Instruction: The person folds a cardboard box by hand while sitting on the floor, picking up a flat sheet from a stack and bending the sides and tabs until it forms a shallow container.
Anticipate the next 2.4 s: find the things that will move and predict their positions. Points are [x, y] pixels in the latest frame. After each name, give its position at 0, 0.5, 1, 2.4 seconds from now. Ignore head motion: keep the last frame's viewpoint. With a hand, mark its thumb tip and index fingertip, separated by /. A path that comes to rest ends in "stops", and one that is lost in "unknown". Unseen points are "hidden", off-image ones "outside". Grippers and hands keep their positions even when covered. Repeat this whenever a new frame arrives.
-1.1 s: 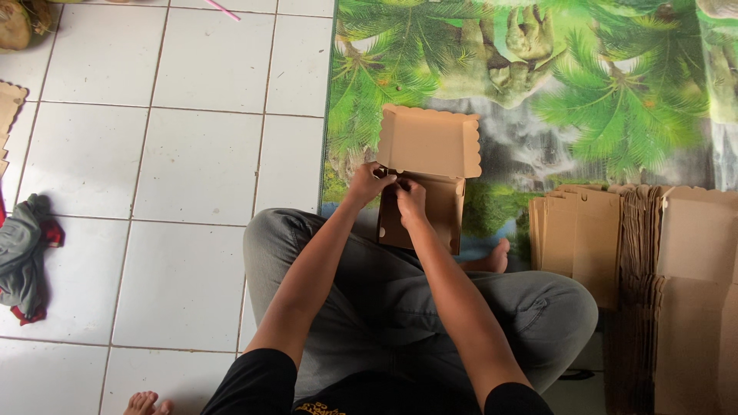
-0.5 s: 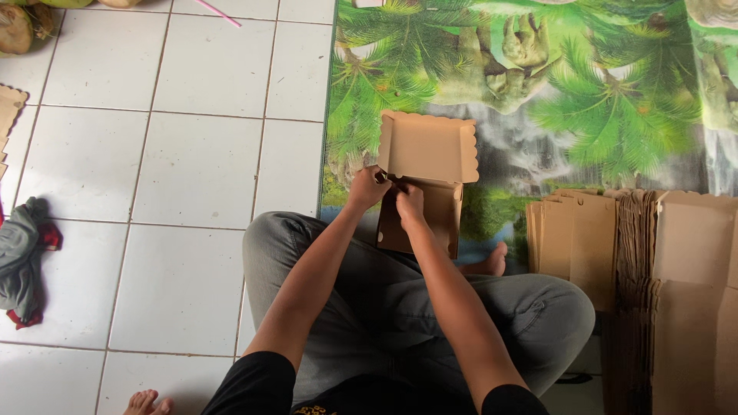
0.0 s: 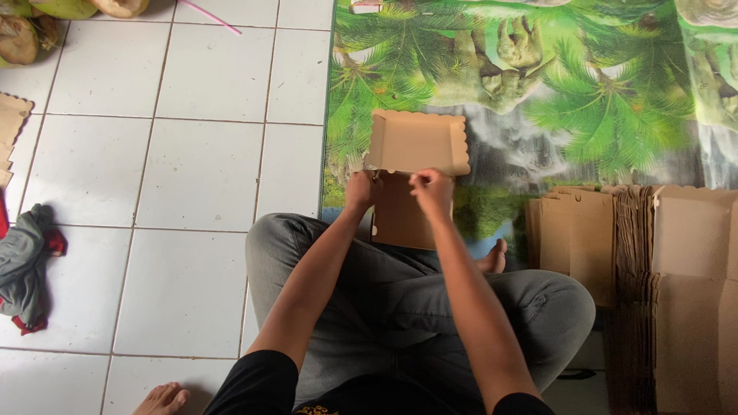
brown cardboard box with scalloped lid: [413, 174] [409, 175] [419, 163] [384, 149]
small metal stapler: [375, 178] [367, 171] [361, 158] [380, 211]
left hand: [374, 181]/[374, 186] [384, 172]/[372, 163] [369, 154]/[356, 133] [387, 219]/[379, 203]
right hand: [415, 177]/[417, 175] [453, 170]/[458, 174] [457, 170]/[468, 167] [415, 236]/[422, 217]

